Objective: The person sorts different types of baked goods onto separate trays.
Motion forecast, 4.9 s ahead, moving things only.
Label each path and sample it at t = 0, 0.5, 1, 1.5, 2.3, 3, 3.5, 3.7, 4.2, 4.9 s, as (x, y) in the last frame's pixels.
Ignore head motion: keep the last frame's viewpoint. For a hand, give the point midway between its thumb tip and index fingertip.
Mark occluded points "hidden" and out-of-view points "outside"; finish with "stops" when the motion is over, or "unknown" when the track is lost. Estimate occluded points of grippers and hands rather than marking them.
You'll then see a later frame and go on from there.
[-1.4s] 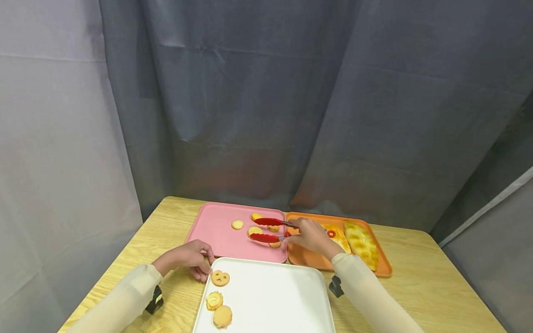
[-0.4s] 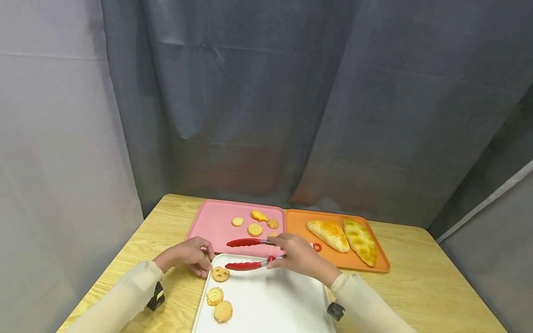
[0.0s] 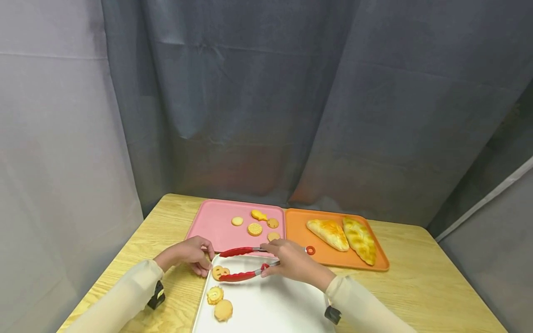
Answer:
red-tipped metal tongs: (260, 261) (254, 264) (254, 266) (255, 264) (264, 263) (275, 261) (275, 261) (274, 254) (263, 236) (262, 235)
pretzel-shaped cookie: (221, 273) (221, 273) (221, 272) (221, 268) (230, 268) (240, 264) (248, 261) (247, 255) (237, 233) (238, 232)
right hand: (269, 259) (263, 262) (263, 263) (264, 263) (272, 262) (282, 260) (282, 259) (281, 253) (269, 235) (268, 235)

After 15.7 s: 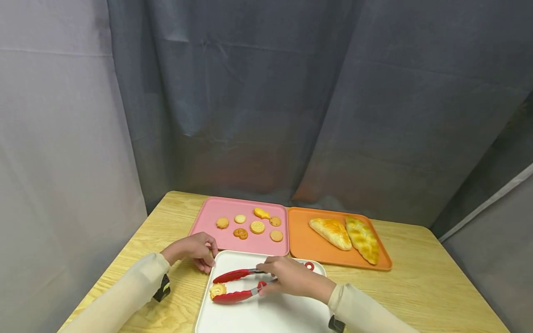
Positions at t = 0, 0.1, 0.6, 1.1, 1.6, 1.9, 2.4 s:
red-tipped metal tongs: (256, 281) (256, 281) (259, 281) (266, 277) (276, 271) (284, 262) hidden
scalloped yellow swirl cookie: (217, 291) (218, 291) (221, 290) (227, 286) (237, 277) (244, 265) hidden
right hand: (265, 279) (266, 280) (268, 279) (275, 275) (284, 269) (291, 260) unknown

